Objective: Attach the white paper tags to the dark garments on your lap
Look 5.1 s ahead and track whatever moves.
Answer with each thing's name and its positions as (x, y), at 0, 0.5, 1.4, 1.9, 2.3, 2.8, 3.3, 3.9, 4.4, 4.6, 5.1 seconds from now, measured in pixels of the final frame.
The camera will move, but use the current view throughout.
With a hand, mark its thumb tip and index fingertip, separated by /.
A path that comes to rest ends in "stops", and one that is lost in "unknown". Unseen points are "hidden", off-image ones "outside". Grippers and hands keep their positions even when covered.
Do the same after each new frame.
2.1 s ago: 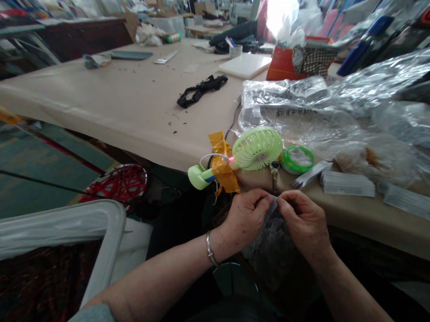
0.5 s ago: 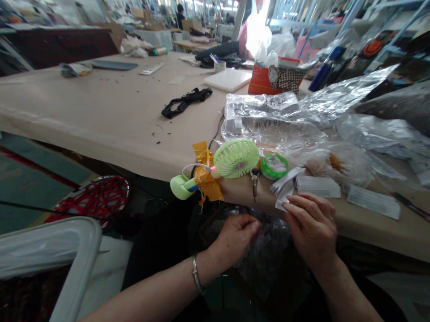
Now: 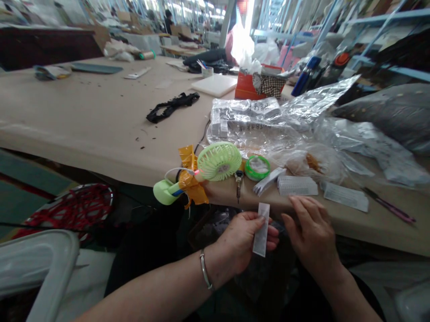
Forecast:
white paper tag set: (261, 229) (265, 235) (263, 240) (263, 243) (258, 243) (258, 243) (264, 264) (258, 261) (254, 264) (253, 263) (249, 247)
left hand: (266, 218)/(272, 221) (273, 221)/(278, 225) (269, 226)/(274, 232) (269, 229)/(274, 235) (269, 230)/(269, 231) (270, 228)/(269, 234) (277, 248)/(279, 264) (274, 248)/(273, 260) (272, 250)/(272, 258) (269, 246)/(270, 256) (258, 235)/(259, 251)
right hand: (283, 218)/(284, 200) (288, 226)/(282, 226) (317, 217)/(337, 197) (332, 229)/(329, 224) (267, 253)/(259, 252) (267, 256)/(258, 253) (277, 259)/(263, 237) (269, 249)/(264, 228) (266, 251)/(260, 230) (266, 247)/(263, 226) (256, 231)/(257, 234)

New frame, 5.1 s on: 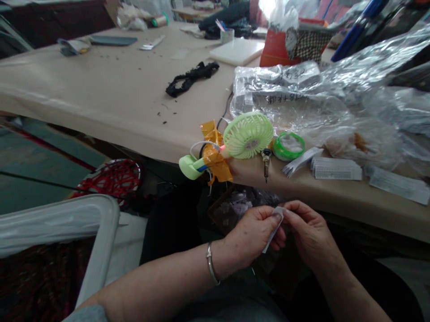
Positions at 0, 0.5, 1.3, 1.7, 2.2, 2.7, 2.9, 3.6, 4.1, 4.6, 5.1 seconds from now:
white paper tag set: (275, 225) (264, 194) (265, 188) (265, 196) hidden hidden hidden hidden hidden hidden hidden
white paper tag set: hidden hidden hidden hidden (299, 165) (292, 204) (288, 212) (288, 217) (288, 220) stops
left hand: (287, 214)/(286, 230) (264, 196)/(269, 202) (261, 185)/(265, 195) (259, 191)/(265, 201) (257, 205)/(262, 209) (293, 191)/(298, 203) (297, 197)/(300, 200) unknown
right hand: (283, 211)/(282, 215) (269, 194)/(269, 198) (269, 186)/(269, 190) (274, 196)/(272, 195) (289, 188)/(290, 175) (301, 224)/(294, 224) (309, 222)/(300, 213) (330, 193)/(320, 182) (330, 210)/(322, 205) (292, 238)/(281, 236) (296, 240)/(287, 230)

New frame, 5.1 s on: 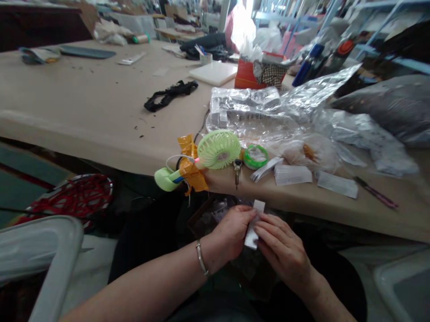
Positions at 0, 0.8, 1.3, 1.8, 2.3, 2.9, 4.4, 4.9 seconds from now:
white paper tag set: (255, 224) (254, 228) (254, 230) (249, 233) (248, 229) (252, 234) (245, 234) (241, 233)
left hand: (261, 211)/(262, 214) (257, 214)/(259, 217) (257, 215)/(262, 219) (264, 218)/(261, 222) (258, 214)/(254, 222) (258, 217)/(265, 226) (260, 228)/(258, 234) (254, 219)/(254, 229)
right hand: (263, 240)/(254, 232) (318, 203)/(323, 192) (326, 201)/(322, 199) (255, 239)/(247, 242) (256, 243)/(245, 244) (267, 221)/(268, 215) (255, 227)/(251, 209) (253, 220)/(253, 207)

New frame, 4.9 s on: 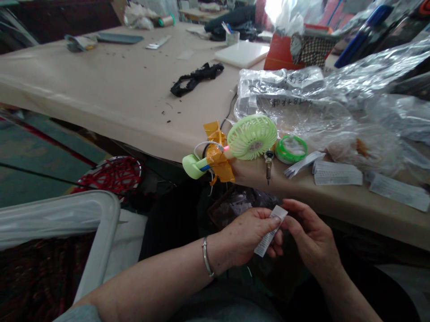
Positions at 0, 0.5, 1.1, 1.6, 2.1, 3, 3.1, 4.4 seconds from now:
white paper tag set: (270, 231) (265, 219) (267, 196) (267, 192) (267, 189) hidden hidden hidden
white paper tag set: hidden hidden hidden hidden hidden hidden (317, 157) (287, 218)
left hand: (289, 219)/(287, 229) (277, 211)/(277, 222) (265, 194)/(269, 202) (263, 188)/(268, 197) (264, 185)/(267, 196) (248, 211)/(254, 207) (249, 214)/(254, 213) (293, 203)/(298, 207)
right hand: (285, 218)/(284, 204) (275, 205)/(276, 207) (272, 194)/(273, 199) (272, 189)/(272, 194) (272, 186)/(271, 191) (294, 156)/(293, 147) (307, 158)/(307, 154) (318, 204)/(326, 184)

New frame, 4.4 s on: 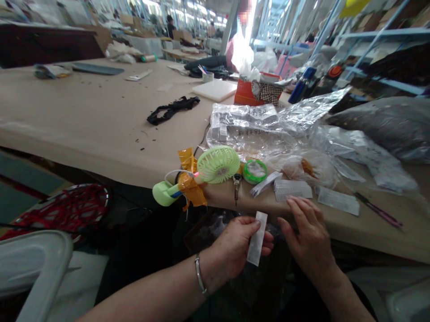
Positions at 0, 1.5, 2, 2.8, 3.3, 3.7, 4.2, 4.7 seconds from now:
white paper tag set: (257, 238) (253, 244) (252, 247) (253, 253) (251, 249) (251, 251) (250, 263) (249, 256)
left hand: (261, 222)/(266, 225) (261, 227)/(264, 229) (257, 230)/(258, 232) (270, 235)/(268, 240) (263, 229)/(259, 239) (256, 234)/(263, 240) (266, 245)/(266, 257) (265, 246)/(264, 253)
right hand: (281, 221)/(284, 202) (275, 247)/(270, 232) (320, 224)/(325, 208) (266, 256)/(256, 253) (259, 261)/(248, 259) (270, 249)/(270, 239) (259, 241)/(261, 244) (257, 241)/(252, 226)

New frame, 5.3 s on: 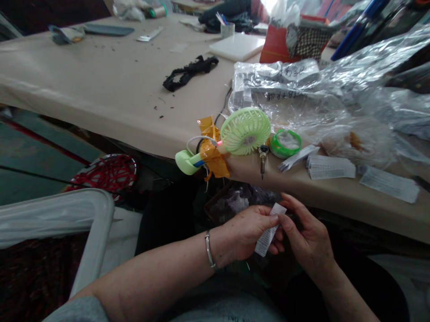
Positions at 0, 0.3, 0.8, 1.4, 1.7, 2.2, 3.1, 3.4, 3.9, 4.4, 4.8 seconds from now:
white paper tag set: (270, 230) (265, 215) (271, 221) (275, 231) (280, 244) (275, 232) (262, 204) (260, 192) (260, 189) stops
left hand: (291, 220)/(289, 226) (272, 203)/(280, 207) (279, 209)/(286, 214) (295, 219)/(293, 228) (305, 236)/(298, 243) (294, 225)/(287, 237) (267, 208)/(268, 221) (259, 191)/(263, 197) (257, 183)/(263, 192) stops
right hand: (282, 216)/(280, 197) (268, 240)/(284, 199) (265, 241)/(287, 209) (293, 225)/(287, 203) (293, 240)/(276, 226) (287, 225)/(285, 205) (267, 202)/(269, 207) (264, 191)/(264, 196) (264, 187)/(263, 189) stops

